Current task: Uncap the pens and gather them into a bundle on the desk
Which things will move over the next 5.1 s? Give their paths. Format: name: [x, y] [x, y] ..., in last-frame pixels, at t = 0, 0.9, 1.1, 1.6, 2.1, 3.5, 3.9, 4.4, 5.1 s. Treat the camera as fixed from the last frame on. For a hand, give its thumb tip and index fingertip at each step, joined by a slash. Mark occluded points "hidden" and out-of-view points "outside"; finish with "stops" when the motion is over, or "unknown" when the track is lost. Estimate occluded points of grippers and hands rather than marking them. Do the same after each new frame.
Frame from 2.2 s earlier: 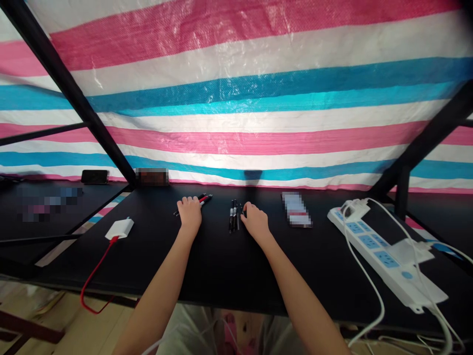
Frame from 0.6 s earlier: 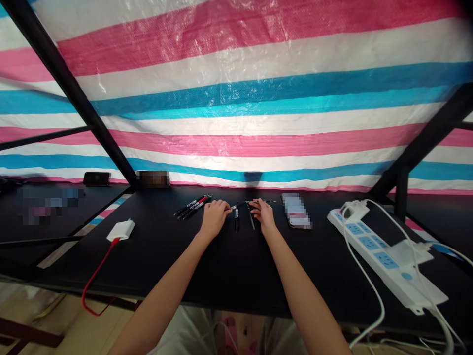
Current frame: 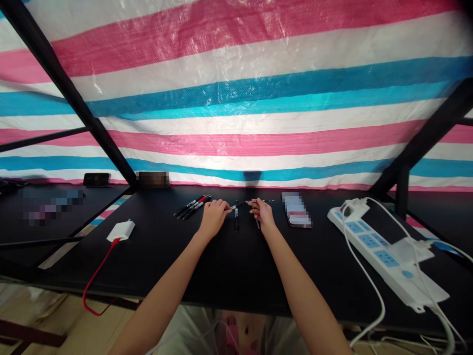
black pen: [232, 208] [218, 195] [213, 202] [200, 209] stops
black pen: [236, 218] [236, 218] [236, 218] [236, 218] [235, 211] [235, 208] [233, 202] [208, 206] [202, 209]
thin pen refill: [257, 222] [252, 208] [251, 209] [249, 207] [253, 203] [257, 202] hidden hidden hidden
left hand: [231, 210]/[229, 210] [216, 199]/[216, 200] [212, 204]/[209, 207] [230, 206]/[223, 210] [231, 214]/[229, 214] [233, 211]/[232, 211] [231, 208]/[229, 208] [207, 210]/[204, 206] [152, 178]/[141, 171]
right hand: [258, 199]/[252, 200] [250, 211]/[259, 211] [256, 213]/[259, 214] [250, 213]/[253, 217] [259, 197]/[253, 204] [265, 194]/[260, 201] [246, 202]/[256, 190] [246, 203]/[246, 195] [240, 205]/[237, 204]

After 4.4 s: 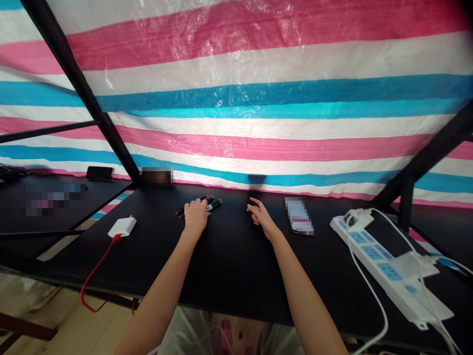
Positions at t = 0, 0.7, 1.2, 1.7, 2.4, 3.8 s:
left hand: [210, 211]/[207, 207] [155, 176]/[145, 168] [162, 179]/[151, 171] [154, 176]/[142, 170] [157, 177]/[144, 177] [161, 179]/[150, 175]
right hand: [249, 206]/[250, 199] [243, 209]/[240, 207] [242, 209]/[238, 211] stops

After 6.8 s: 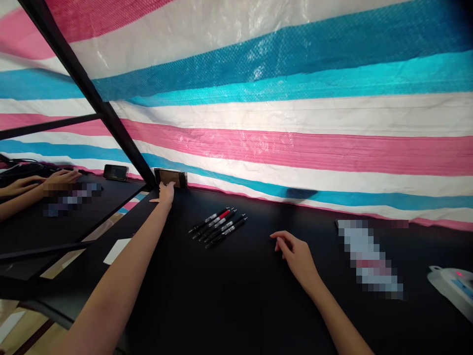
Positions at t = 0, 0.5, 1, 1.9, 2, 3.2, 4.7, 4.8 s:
black pen: [221, 228] [221, 228] [221, 228] [221, 228] [221, 228] [221, 228] [250, 233] [256, 237]
black pen: [226, 232] [226, 232] [226, 232] hidden hidden [287, 251] [275, 264] [274, 264]
left hand: [173, 181]/[163, 181] [173, 180]/[164, 180] [158, 164]/[151, 157] [232, 235]/[233, 229] [235, 234]/[235, 229] [286, 260]/[282, 255] [251, 234]/[243, 237] [258, 237]/[250, 239]
right hand: [279, 239]/[272, 238] [279, 239]/[271, 239] [279, 239]/[272, 239] [281, 246]/[271, 245] [281, 247]/[271, 246] [326, 231]/[312, 225] [274, 255]/[270, 249] [277, 251]/[272, 246]

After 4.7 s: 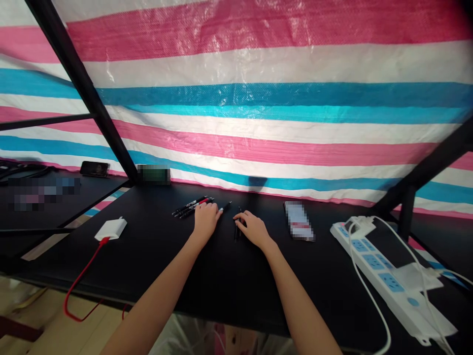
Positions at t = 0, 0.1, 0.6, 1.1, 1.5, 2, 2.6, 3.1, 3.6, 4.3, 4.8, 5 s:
black pen: [221, 210] [225, 211] [235, 209] [226, 206] [230, 226] [231, 226] [232, 228] [234, 223] stops
black pen: [189, 212] [189, 212] [189, 212] [189, 212] [189, 212] [189, 212] [189, 212] [196, 208] [209, 205] [230, 211] [224, 214] [228, 219]
thin pen refill: hidden hidden hidden [263, 212] [256, 226] [243, 225] stops
thin pen refill: hidden hidden hidden hidden hidden hidden hidden hidden hidden [251, 207] [256, 223] [244, 224]
left hand: [221, 210]/[216, 214] [226, 211]/[220, 214] [237, 212]/[236, 209] [227, 209]/[224, 210] [233, 216]/[226, 222] [236, 218]/[230, 219] [235, 216]/[230, 220] [212, 206]/[209, 200] [212, 207]/[207, 208] [233, 213]/[231, 211] [226, 212]/[221, 216] [229, 213]/[225, 217]
right hand: [236, 221]/[235, 219] [238, 218]/[236, 217] [252, 203]/[246, 201] [278, 198]/[272, 204] [255, 207]/[253, 210] [246, 217]/[243, 209] [242, 221]/[238, 212] [244, 219]/[240, 211] [245, 215]/[242, 210] [268, 203]/[262, 202] [257, 209]/[259, 207] [249, 215]/[250, 206]

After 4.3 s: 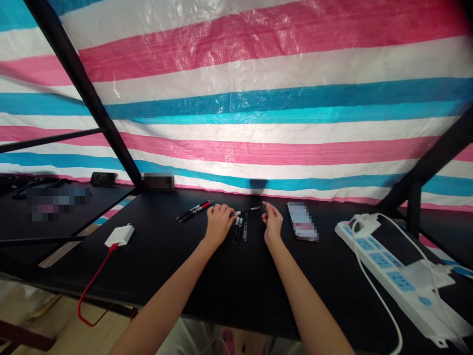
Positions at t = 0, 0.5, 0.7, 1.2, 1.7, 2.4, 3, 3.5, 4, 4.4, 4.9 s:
red pen: [197, 210] [197, 210] [197, 210] [197, 210] [206, 207] [235, 212] [224, 210] [231, 220] stops
black pen: [233, 214] [227, 217] [231, 222] [234, 224] stops
black pen: [191, 211] [191, 211] [191, 211] [191, 211] [191, 211] [191, 211] [191, 211] [191, 211] [191, 211] [194, 208] [236, 211]
thin pen refill: [253, 209] [259, 225] [248, 226] [246, 229] [246, 229] [246, 229] [246, 229] [246, 229] hidden hidden hidden
thin pen refill: hidden hidden hidden hidden hidden hidden [265, 222] [255, 230] stops
left hand: [236, 215]/[234, 214] [229, 215]/[225, 219] [232, 216]/[228, 220] [222, 212]/[219, 209] [205, 210]/[202, 211] [232, 214]/[234, 209] [225, 212]/[221, 215] [232, 214]/[228, 221] [219, 212]/[219, 212] [198, 210]/[196, 210] [236, 216]/[238, 210]
right hand: [270, 204]/[264, 203] [260, 211]/[261, 209] [252, 217]/[253, 208] [250, 219]/[248, 209] [251, 218]/[252, 207] [252, 208]/[246, 206] [269, 206]/[266, 209] [254, 215]/[253, 211] [252, 217]/[250, 212] [252, 218]/[250, 214] [253, 207]/[247, 206]

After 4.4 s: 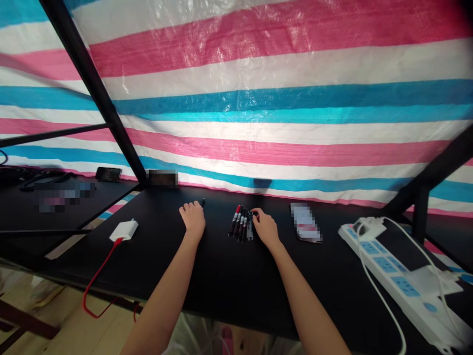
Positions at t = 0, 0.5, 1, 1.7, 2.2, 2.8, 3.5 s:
black pen: [200, 205] [243, 209] [231, 206] [232, 218] stops
thin pen refill: hidden hidden [268, 216] [270, 216] [254, 230] [254, 231] [253, 225]
left hand: [202, 207]/[199, 207] [239, 214]/[241, 209] [231, 209]/[230, 208] [231, 213]/[225, 218] stops
right hand: [255, 217]/[253, 213] [257, 207]/[250, 205] [283, 204]/[278, 206] [270, 217]/[272, 213] [257, 217]/[256, 210] [257, 222]/[256, 213] [259, 214]/[258, 207]

